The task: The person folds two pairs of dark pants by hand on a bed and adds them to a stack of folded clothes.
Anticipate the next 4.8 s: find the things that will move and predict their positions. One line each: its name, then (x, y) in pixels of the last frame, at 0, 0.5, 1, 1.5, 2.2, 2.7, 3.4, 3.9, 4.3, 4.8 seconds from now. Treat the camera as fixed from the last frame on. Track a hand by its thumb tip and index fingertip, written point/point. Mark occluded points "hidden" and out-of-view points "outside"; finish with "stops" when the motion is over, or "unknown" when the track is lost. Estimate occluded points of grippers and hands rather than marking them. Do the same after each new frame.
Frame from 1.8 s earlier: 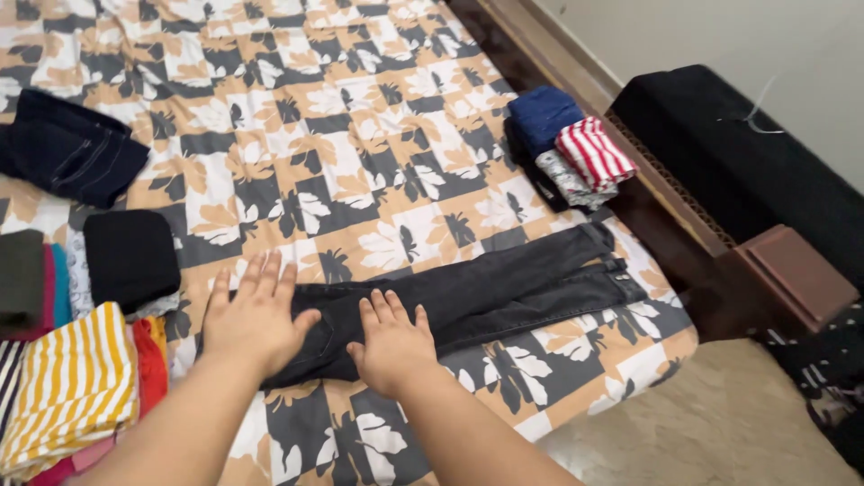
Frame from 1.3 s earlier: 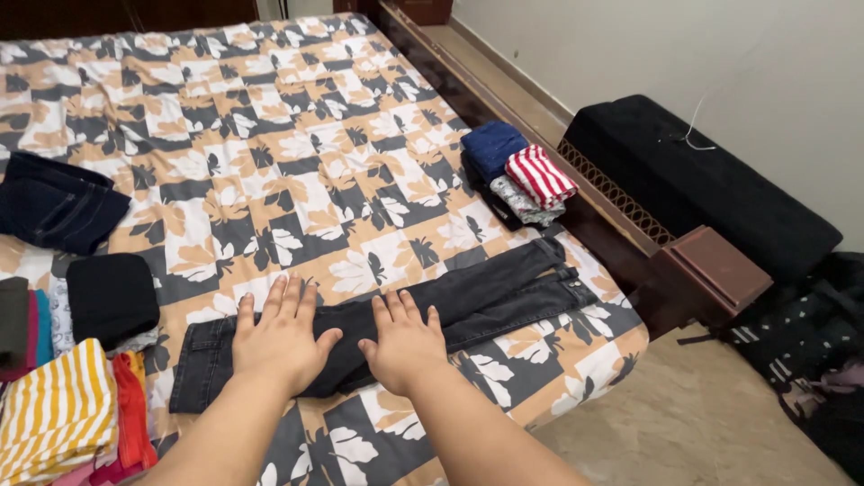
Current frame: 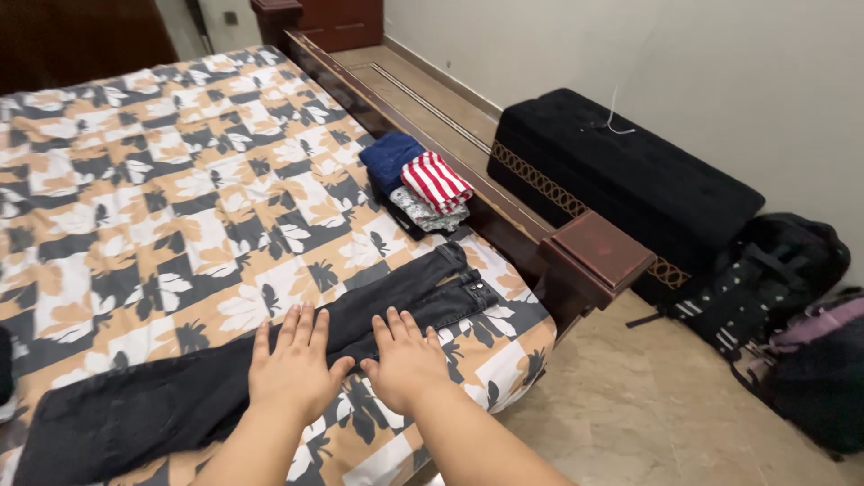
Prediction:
black jeans: (257, 364) (275, 323) (292, 308) (327, 298) (364, 291) (372, 290) (380, 310) (337, 318) (311, 330) (305, 343)
left hand: (350, 359)/(321, 309) (356, 302)/(338, 260) (361, 300)/(345, 264) (387, 300)/(372, 271) (409, 299)/(397, 275) (426, 305)/(417, 273) (447, 336)/(436, 302) (399, 355)/(389, 320) (351, 370)/(352, 337) (305, 387)/(321, 356)
right hand: (364, 363)/(380, 316) (362, 304)/(380, 271) (365, 299)/(383, 275) (391, 301)/(408, 286) (415, 271)/(429, 281) (432, 279)/(432, 286) (453, 287)/(483, 287) (455, 280)/(468, 258) (370, 348)/(364, 346) (351, 357)/(347, 354)

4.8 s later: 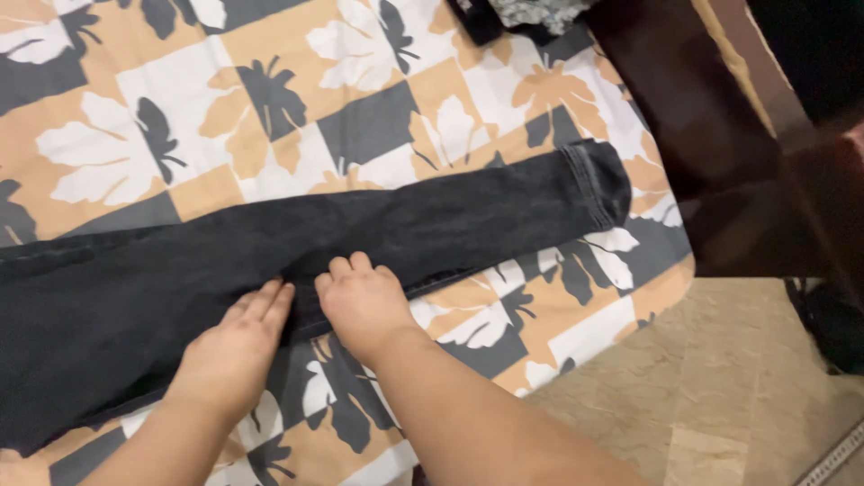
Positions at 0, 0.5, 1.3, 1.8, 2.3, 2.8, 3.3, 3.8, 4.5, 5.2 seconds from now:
black jeans: (257, 263) (243, 275) (249, 284) (260, 272) (346, 244) (390, 233) (316, 267) (110, 327) (111, 330) (199, 306)
left hand: (255, 345)/(287, 285) (238, 330)/(255, 316) (281, 370)/(265, 314) (365, 292)/(353, 227) (469, 239)/(456, 184) (512, 234)/(486, 176) (465, 219)/(453, 194) (259, 258)/(243, 220) (274, 321)/(268, 246) (322, 306)/(301, 247)
right hand: (340, 302)/(334, 293) (364, 307)/(351, 298) (293, 388)/(294, 312) (388, 286)/(391, 236) (488, 205)/(492, 169) (530, 171)/(592, 135) (488, 191)/(520, 176) (261, 272)/(330, 226) (293, 312)/(296, 241) (316, 309)/(331, 240)

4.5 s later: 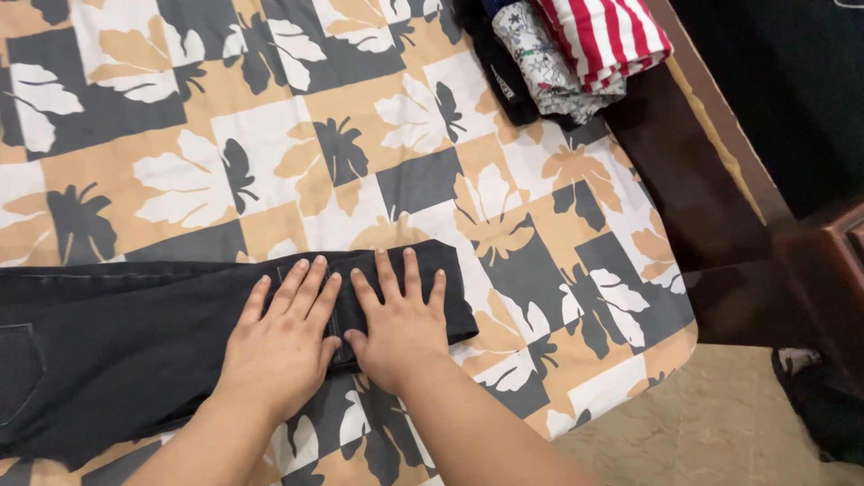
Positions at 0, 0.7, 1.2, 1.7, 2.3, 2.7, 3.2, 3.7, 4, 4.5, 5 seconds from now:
black jeans: (196, 337) (259, 325) (256, 324) (247, 337) (107, 360) (10, 379) (64, 357) (99, 340) (135, 324) (176, 310) (151, 315)
left hand: (335, 341)/(335, 272) (366, 334)/(350, 278) (358, 332)/(347, 278) (362, 352)/(339, 294) (200, 286)/(238, 283) (178, 329)/(160, 267) (238, 334)/(226, 271) (328, 291)/(323, 262) (337, 268)/(329, 251) (332, 259)/(323, 248) (286, 291)/(291, 233)
right hand: (352, 334)/(358, 270) (363, 336)/(379, 274) (356, 331)/(376, 272) (419, 312)/(473, 261) (231, 330)/(264, 280) (209, 333)/(186, 298) (273, 318)/(354, 265) (290, 328)/(346, 310) (286, 347)/(322, 321) (302, 374)/(311, 362) (261, 335)/(295, 279)

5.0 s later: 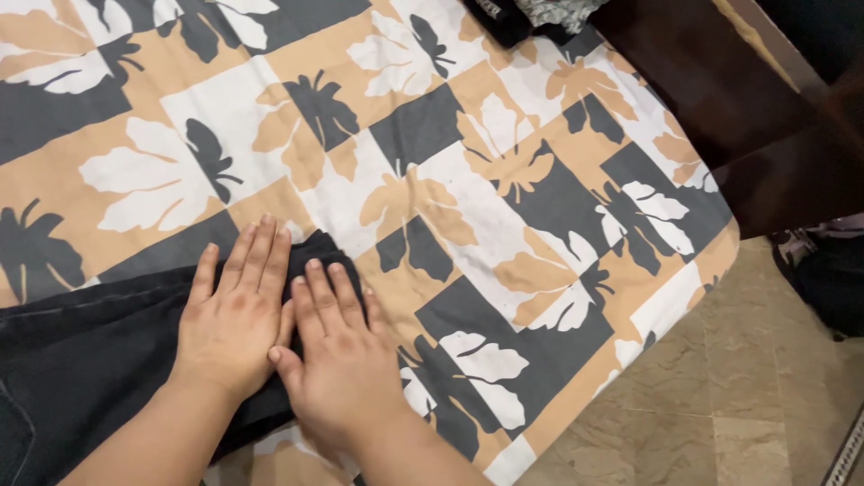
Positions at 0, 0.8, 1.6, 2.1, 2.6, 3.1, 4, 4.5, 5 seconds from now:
black jeans: (142, 358) outside outside outside outside outside (2, 389) outside outside
left hand: (292, 299)/(284, 232) (203, 366)/(173, 290) (16, 423)/outside (79, 387)/(3, 330) outside outside (8, 386)/outside (8, 384)/outside (18, 275)/outside
right hand: (277, 354)/(302, 283) (194, 355)/(256, 304) (79, 399)/(93, 318) (60, 386)/(120, 336) outside outside outside/(1, 328) outside/(70, 367) outside/(40, 260)

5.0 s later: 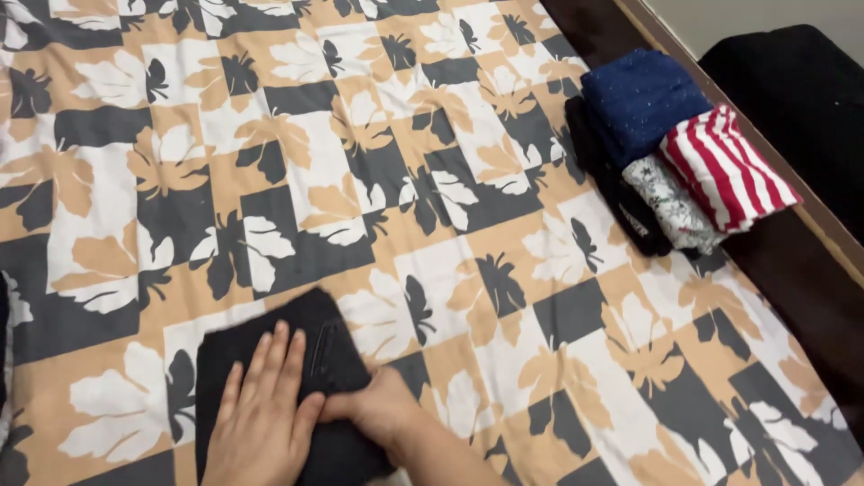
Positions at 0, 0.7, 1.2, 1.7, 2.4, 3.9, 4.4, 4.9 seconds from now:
black jeans: (286, 392) (425, 129) (452, 134) (451, 142) (473, 157) stops
left hand: (316, 397)/(292, 331) (460, 139)/(443, 95) (482, 147)/(467, 109) (473, 160)/(467, 129) (526, 49)/(497, 9) unknown
right hand: (319, 411)/(326, 387) (452, 135)/(448, 139) (475, 132)/(469, 140) (483, 147)/(483, 123) (567, 51)/(576, 25) unknown

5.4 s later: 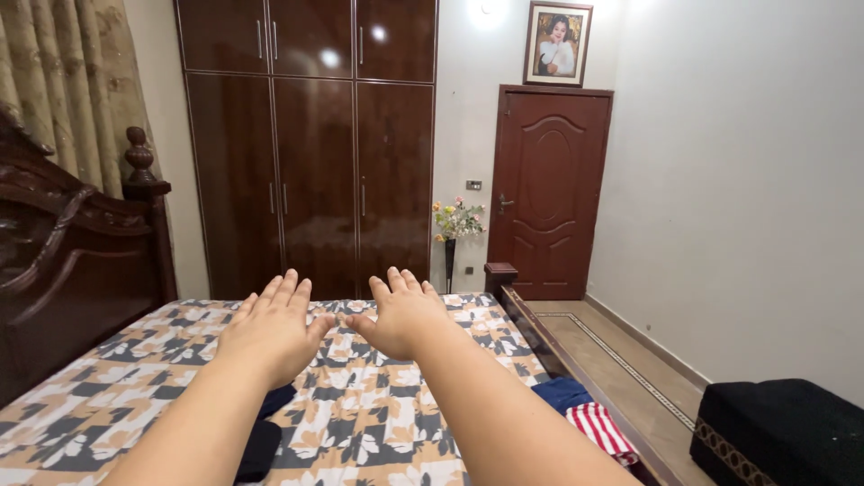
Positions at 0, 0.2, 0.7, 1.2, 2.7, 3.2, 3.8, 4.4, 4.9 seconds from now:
left hand: (330, 315)/(303, 278) (283, 318)/(260, 278) (170, 335)/(151, 288) (129, 342)/(108, 304) (80, 304)/(74, 272) (37, 323)/(30, 287) (58, 312)/(56, 279) (102, 310)/(98, 284) (101, 310)/(100, 287)
right hand: (350, 319)/(377, 275) (303, 325)/(337, 280) (207, 351)/(249, 301) (171, 342)/(214, 295) (81, 318)/(130, 280) (34, 339)/(91, 295) (50, 321)/(102, 288) (93, 318)/(135, 290) (93, 323)/(138, 294)

